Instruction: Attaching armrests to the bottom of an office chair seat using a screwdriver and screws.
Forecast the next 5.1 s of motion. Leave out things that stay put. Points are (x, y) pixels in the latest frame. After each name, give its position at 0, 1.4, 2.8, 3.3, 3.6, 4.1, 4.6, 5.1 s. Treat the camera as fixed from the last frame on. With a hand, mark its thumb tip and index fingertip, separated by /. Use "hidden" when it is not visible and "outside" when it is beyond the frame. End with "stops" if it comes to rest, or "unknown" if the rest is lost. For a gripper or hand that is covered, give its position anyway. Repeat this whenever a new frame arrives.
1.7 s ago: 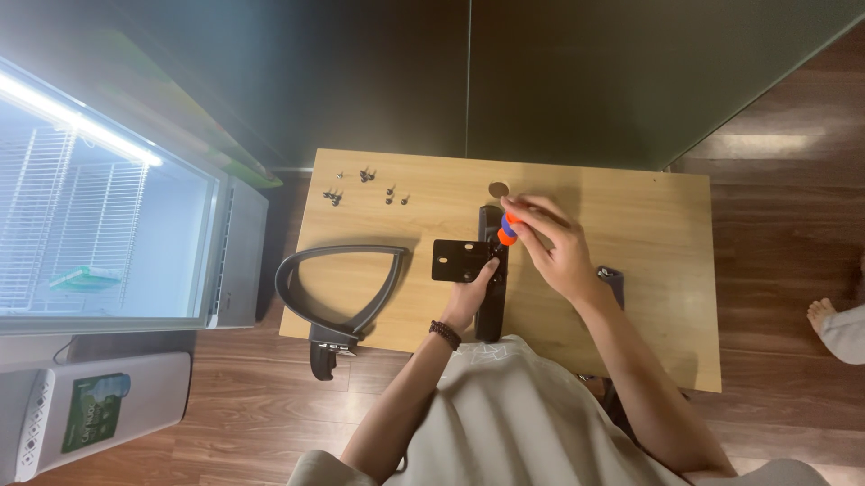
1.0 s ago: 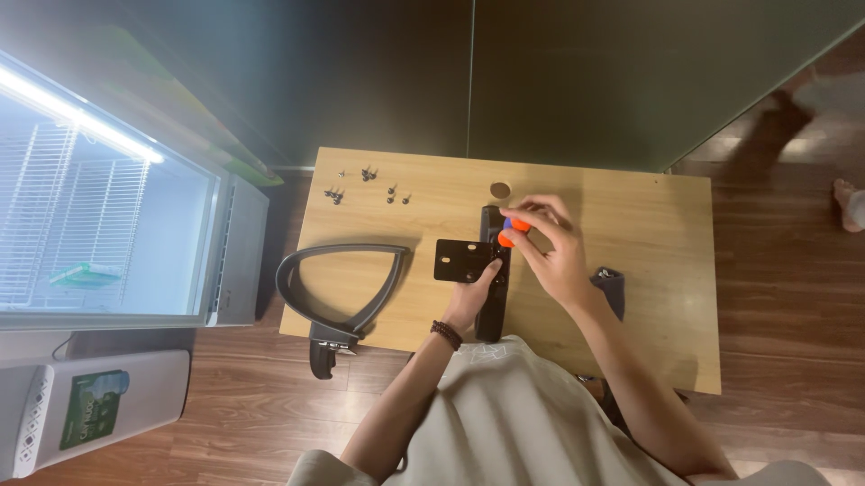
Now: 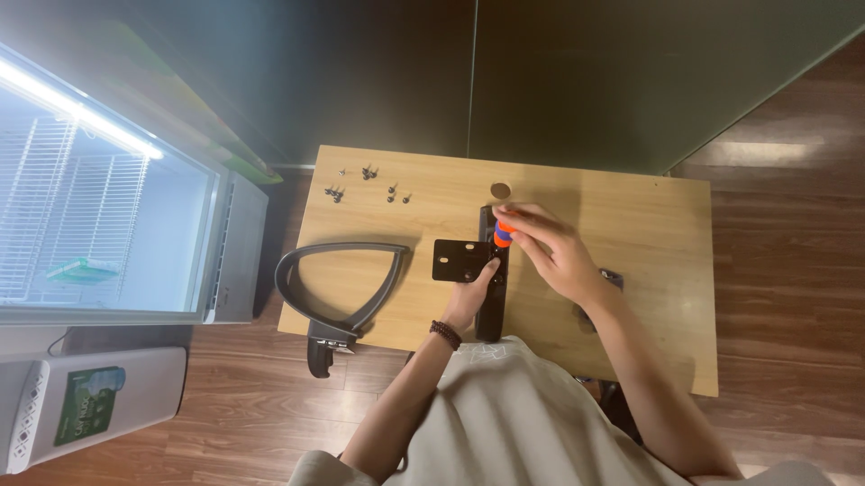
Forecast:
left hand: (496, 262)/(499, 264) (496, 262)/(500, 264) (500, 262)/(484, 233) (500, 264)/(485, 234) (499, 263)/(483, 233) (503, 266)/(497, 245) (503, 265)/(487, 233) (502, 261)/(490, 232)
right hand: (514, 234)/(497, 212) (512, 241)/(500, 213) (520, 229)/(509, 196) (514, 234)/(504, 210) (519, 230)/(506, 207) (514, 232)/(504, 200) (510, 231)/(521, 198) (514, 233)/(519, 208)

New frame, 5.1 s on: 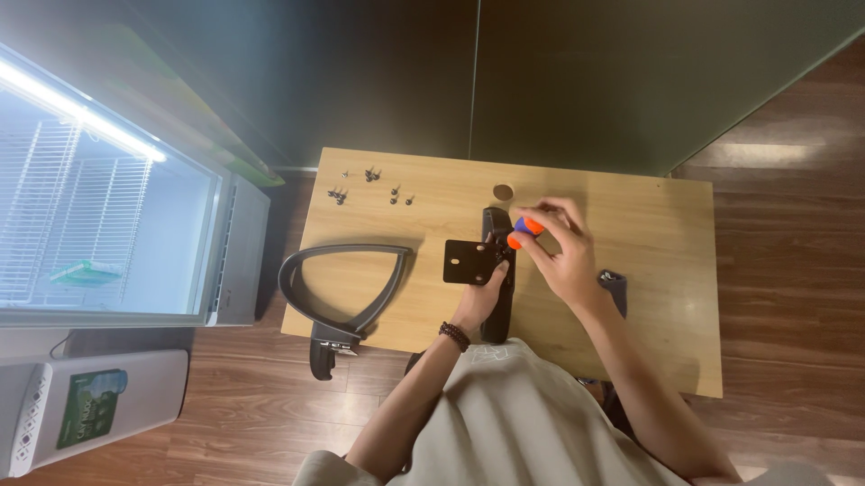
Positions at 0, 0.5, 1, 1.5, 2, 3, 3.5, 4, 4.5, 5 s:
left hand: (504, 263)/(492, 234) (505, 264)/(493, 236) (504, 264)/(489, 233) (504, 264)/(491, 234) (503, 263)/(489, 235) (500, 261)/(504, 261) (499, 263)/(503, 255) (490, 247)/(501, 251) stops
right hand: (517, 235)/(521, 209) (522, 233)/(524, 213) (525, 235)/(520, 215) (519, 239)/(512, 211) (522, 238)/(510, 209) (518, 241)/(510, 214) (511, 234)/(506, 209) (536, 245)/(532, 220) (534, 244)/(534, 218) (531, 241)/(534, 213)

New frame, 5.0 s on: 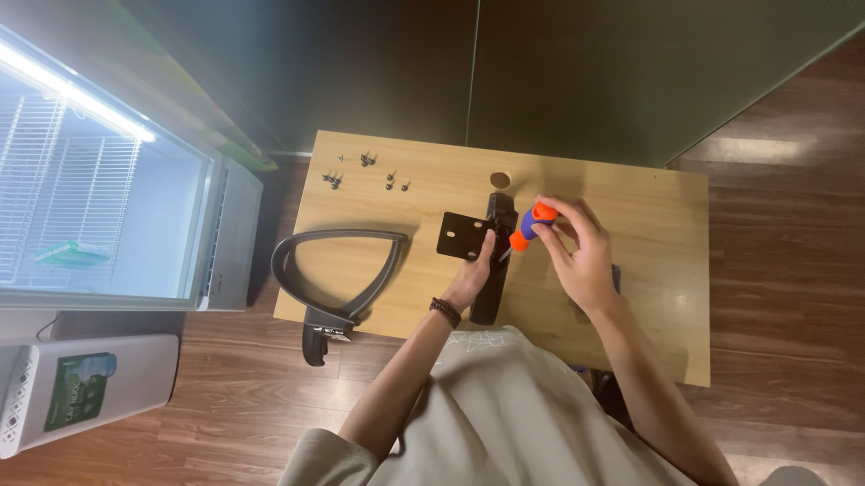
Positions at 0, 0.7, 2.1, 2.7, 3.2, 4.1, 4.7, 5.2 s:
orange and blue screwdriver: (526, 234) (507, 240) (510, 249) (512, 238) (518, 250) (520, 247) (514, 246) (511, 249)
left hand: (491, 233)/(504, 242) (490, 234)/(498, 235) (491, 234)/(505, 242) (498, 240)/(507, 234) (504, 241)/(505, 221) (502, 239)/(506, 228) (502, 249)/(507, 232) (497, 244)/(503, 234)
right hand: (535, 226)/(539, 198) (513, 248)/(511, 214) (515, 259)/(512, 230) (496, 251)/(506, 213) (508, 261)/(507, 229) (526, 251)/(520, 215) (503, 255)/(505, 224) (506, 250)/(503, 227)

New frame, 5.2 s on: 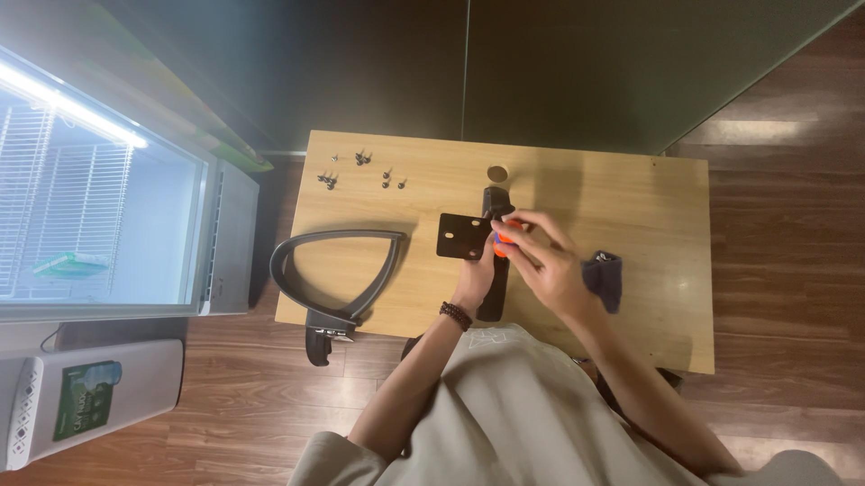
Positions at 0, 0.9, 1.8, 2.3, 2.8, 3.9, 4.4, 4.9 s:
orange and blue screwdriver: (504, 244) (528, 210) (552, 171) (533, 176) (519, 192) (510, 245) (509, 261) (510, 272)
left hand: (493, 239)/(498, 228) (495, 240)/(508, 237) (496, 214)/(515, 225) (495, 216)/(515, 231) (494, 224)/(510, 227) (497, 256)/(507, 249) (490, 254)/(505, 253) (489, 252)/(506, 253)
right hand: (500, 245)/(496, 223) (538, 208)/(531, 174) (552, 148)/(560, 97) (523, 164)/(529, 112) (526, 184)/(518, 147) (505, 260)/(500, 238) (517, 273)/(511, 252) (507, 295)/(507, 266)

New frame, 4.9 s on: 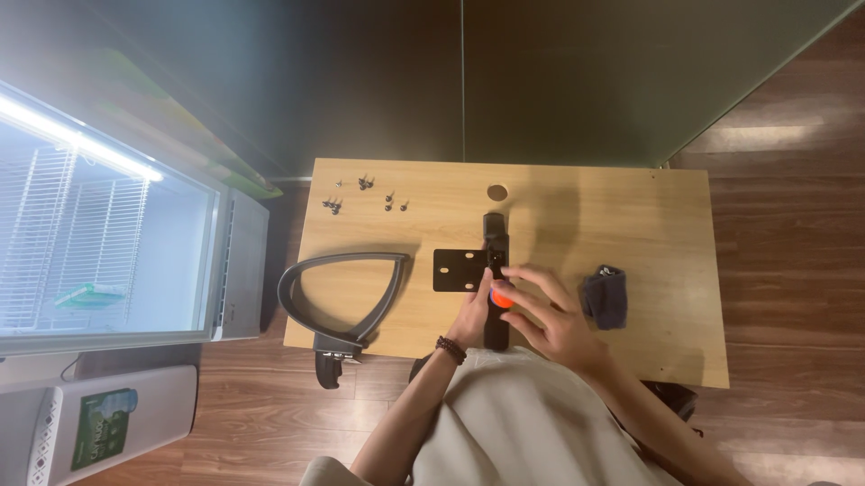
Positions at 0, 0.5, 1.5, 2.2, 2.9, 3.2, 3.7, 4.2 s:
orange and blue screwdriver: (501, 293) (501, 303) (500, 311) (504, 310) (503, 315) (501, 316) (500, 315) (507, 301)
left hand: (486, 272)/(504, 272) (483, 270)/(504, 278) (492, 274)/(511, 284) (489, 269)/(517, 287) (473, 265)/(512, 273) (473, 264)/(513, 273) (470, 263)/(510, 269) (475, 263)/(517, 274)
right hand: (500, 316)/(498, 287) (498, 332)/(494, 306) (496, 337)/(489, 304) (498, 325)/(496, 306) (498, 343)/(504, 324) (510, 339)/(503, 319) (495, 349)/(494, 331) (498, 314)/(499, 292)

